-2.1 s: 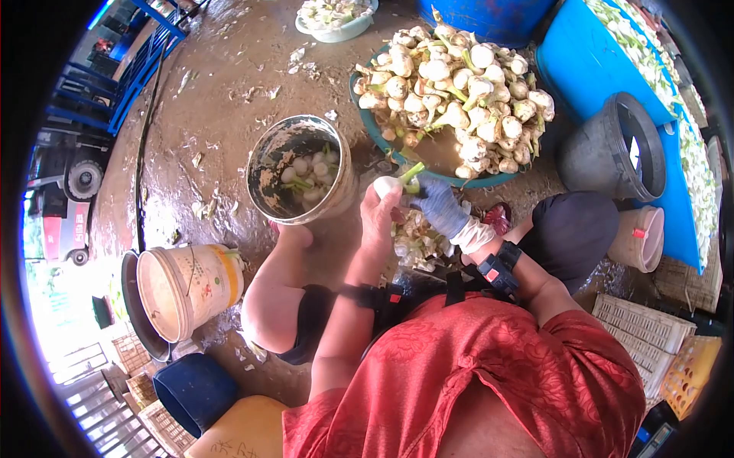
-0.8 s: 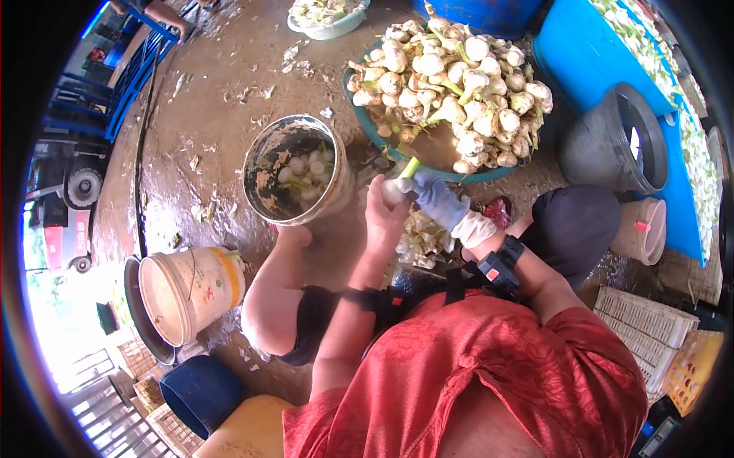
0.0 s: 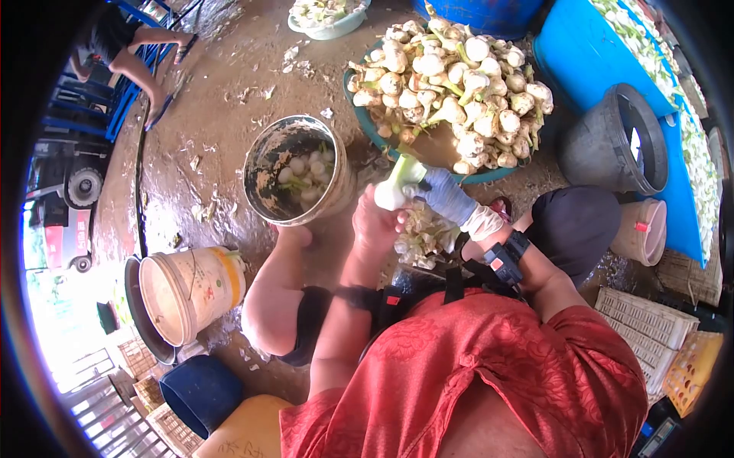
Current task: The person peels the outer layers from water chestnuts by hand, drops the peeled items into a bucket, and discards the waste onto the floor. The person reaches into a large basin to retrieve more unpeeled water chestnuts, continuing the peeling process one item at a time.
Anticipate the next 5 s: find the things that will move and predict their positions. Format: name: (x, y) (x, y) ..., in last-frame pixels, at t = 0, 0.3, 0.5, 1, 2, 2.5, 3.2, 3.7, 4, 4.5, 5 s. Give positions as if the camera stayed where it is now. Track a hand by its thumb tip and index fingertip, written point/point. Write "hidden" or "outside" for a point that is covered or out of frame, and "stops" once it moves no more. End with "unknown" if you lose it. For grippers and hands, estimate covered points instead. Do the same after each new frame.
white bulb with slim green stem: (392, 191) (391, 195) (392, 192) (394, 195) (406, 198) (426, 166) hidden hidden hidden hidden hidden
small white bulb with green stem: hidden hidden hidden hidden hidden hidden hidden hidden (414, 159) (394, 180) (398, 187)
left hand: (368, 184)/(399, 184) (395, 195)/(395, 187) (390, 195)/(398, 186) (407, 207)/(392, 180) (411, 201)/(408, 203) (420, 239)/(411, 223) (419, 223)/(412, 220) (413, 207)/(406, 200) (397, 189)/(396, 188) (395, 194)/(379, 177) (397, 203)/(388, 184)
right hand: (405, 186)/(408, 177) (408, 190)/(409, 182) (410, 189)/(411, 182) (418, 193)/(415, 176) (417, 195)/(410, 178) (455, 156)/(447, 158) (474, 97)/(473, 102) (396, 137)/(401, 137) (416, 153)/(413, 152) (394, 161)/(397, 176) (404, 184)/(403, 181)

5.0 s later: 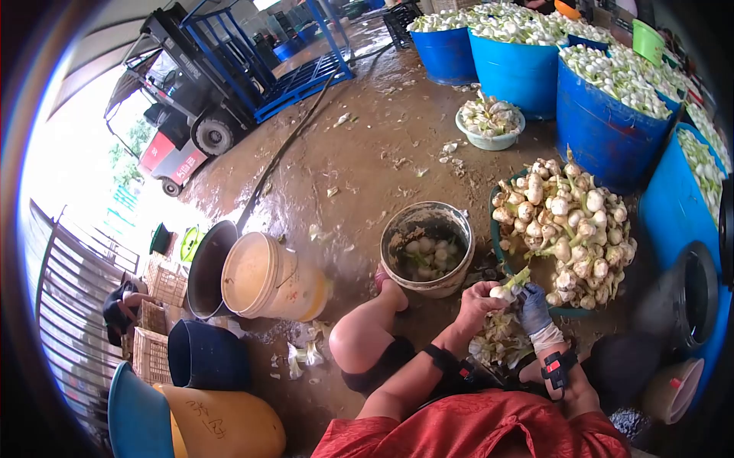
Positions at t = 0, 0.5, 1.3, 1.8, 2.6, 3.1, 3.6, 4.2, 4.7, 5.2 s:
small white bulb with green stem: (503, 293) (512, 292) (449, 343) (437, 337) (422, 327) (473, 296) (487, 295) (488, 292) (481, 274) hidden
left hand: (504, 301)/(502, 286) (497, 281)/(507, 288) (465, 274)/(465, 275) (451, 273)/(453, 273) (415, 269)/(415, 267) (455, 280)/(454, 277) (492, 302)/(491, 287) (491, 300)/(487, 282) (467, 278)/(472, 269) (473, 276)/(477, 274)
right hand: (512, 291)/(511, 289) (521, 293)/(521, 295) (461, 339)/(456, 333) (434, 340)/(429, 336) (432, 321)/(438, 315) (486, 292)/(485, 283) (497, 292)/(497, 286) (504, 295)/(497, 294) (503, 313)/(508, 312) (548, 255)/(548, 242)

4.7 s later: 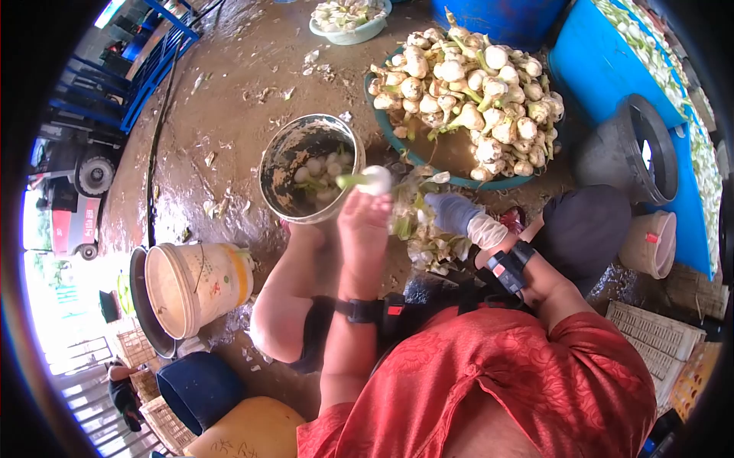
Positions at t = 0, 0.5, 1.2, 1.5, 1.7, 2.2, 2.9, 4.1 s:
large white bulb with thick green stem: (469, 117) (465, 115) (436, 144) (422, 159) (403, 180) (389, 188) (389, 192) (417, 207)
left hand: (357, 192)/(361, 177) (366, 185)/(370, 180) (373, 192)/(375, 186) (388, 188)/(384, 182) (398, 190)/(390, 174) (389, 193)/(387, 177) (369, 187)/(395, 189) (410, 202)/(416, 204)
right hand: (427, 210)/(433, 207) (457, 128)/(452, 114) (443, 158)/(439, 150) (426, 140)/(423, 138) (413, 154)/(404, 159) (400, 171)/(397, 173) (408, 190)/(403, 174) (413, 189)/(408, 172)

